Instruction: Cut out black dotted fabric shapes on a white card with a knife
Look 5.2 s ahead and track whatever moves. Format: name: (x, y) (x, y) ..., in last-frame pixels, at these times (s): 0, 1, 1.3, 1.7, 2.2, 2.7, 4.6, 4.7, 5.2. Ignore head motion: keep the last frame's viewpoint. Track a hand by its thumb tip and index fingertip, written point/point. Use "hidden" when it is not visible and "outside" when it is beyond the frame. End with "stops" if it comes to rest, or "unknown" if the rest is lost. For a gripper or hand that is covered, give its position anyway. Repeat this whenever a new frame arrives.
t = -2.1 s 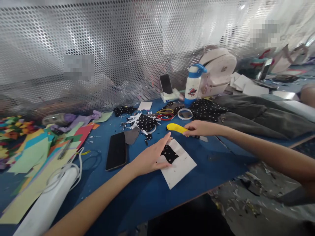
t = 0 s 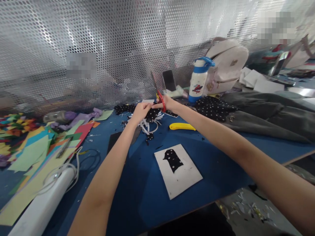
left hand: (153, 103)/(152, 102) (147, 103)/(146, 102) (150, 105)/(150, 104) (149, 103)/(148, 102) stops

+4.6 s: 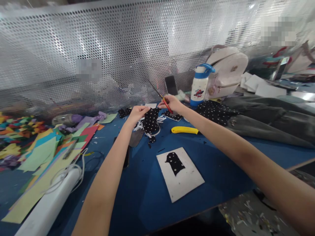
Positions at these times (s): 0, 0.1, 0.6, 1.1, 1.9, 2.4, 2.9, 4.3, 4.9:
scissors with red and yellow handles: hidden (162, 99) (158, 103) (162, 96) (171, 108) (170, 108) (169, 108) (165, 109) (165, 109)

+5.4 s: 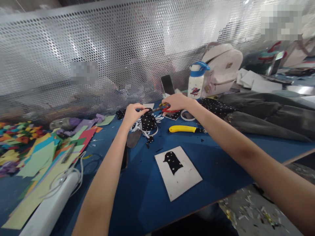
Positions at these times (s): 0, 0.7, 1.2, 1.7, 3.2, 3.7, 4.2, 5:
scissors with red and yellow handles: (161, 108) (160, 109) (159, 110) (157, 110) (157, 112) (156, 114) (159, 118) (159, 118)
small black dotted fabric strip: hidden hidden (147, 109) (147, 108) (144, 107) (144, 107) (155, 112) (175, 166)
left hand: (148, 109)/(147, 106) (149, 109)/(147, 106) (147, 108)/(146, 105) (147, 107)/(146, 105) (145, 106)/(144, 104) (146, 105)/(145, 104) (158, 114)/(157, 112) (170, 163)/(167, 174)
right hand: (164, 114)/(164, 107) (161, 115)/(163, 109) (161, 115)/(165, 108) (159, 116)/(161, 109) (156, 118)/(160, 112) (158, 117)/(160, 112) (156, 119)/(152, 116) (182, 161)/(186, 165)

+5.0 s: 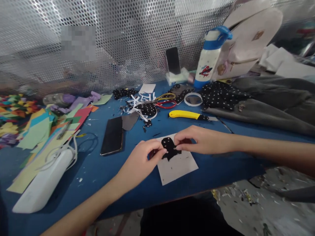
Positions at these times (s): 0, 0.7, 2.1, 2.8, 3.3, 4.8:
yellow utility knife: (190, 115) (190, 115) (190, 115) (190, 115) (190, 115) (195, 109)
small black dotted fabric strip: (170, 153) (170, 162) (174, 161) (173, 160) (170, 162) (168, 150)
white card with dotted fabric shape: (176, 159) (176, 159) (176, 159) (176, 159) (176, 157) (174, 145)
left hand: (165, 150)/(160, 160) (167, 160)/(166, 170) (163, 162)/(176, 156) (163, 164)/(179, 157) (155, 170)/(176, 163) (173, 168)/(169, 126)
right hand: (178, 149)/(181, 153) (178, 154)/(183, 155) (182, 153)/(183, 155) (187, 140)/(187, 146) (183, 143)/(181, 147) (186, 128)/(181, 127)

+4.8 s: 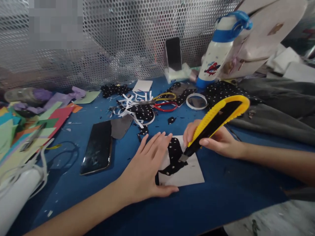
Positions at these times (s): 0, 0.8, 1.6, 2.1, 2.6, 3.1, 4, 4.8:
yellow utility knife: (214, 123) (227, 133) (225, 118) (233, 126) (225, 118) (216, 113) (218, 118) (245, 161)
right hand: (199, 147)/(190, 143) (197, 162)/(195, 158) (196, 150)/(194, 150) (198, 154)/(196, 151) (189, 152)/(192, 146) (183, 151)/(189, 144) (186, 146)/(192, 143) (181, 164)/(189, 157)

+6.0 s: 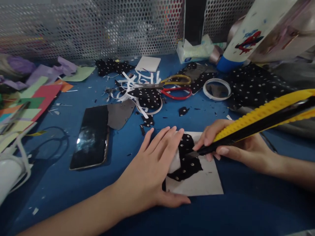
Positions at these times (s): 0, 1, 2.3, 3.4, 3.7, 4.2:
yellow utility knife: (256, 123) (242, 134) (279, 125) (274, 140) (286, 123) (295, 116)
left hand: (190, 203)/(184, 132) (193, 208)/(184, 133) (184, 198)/(184, 133) (183, 199)/(183, 133) (182, 195)/(185, 132) (187, 197)/(185, 133)
right hand: (215, 151)/(206, 145) (223, 158)/(214, 151) (221, 160)/(214, 156) (227, 166)/(222, 167) (222, 159)/(217, 158) (226, 155)/(219, 152)

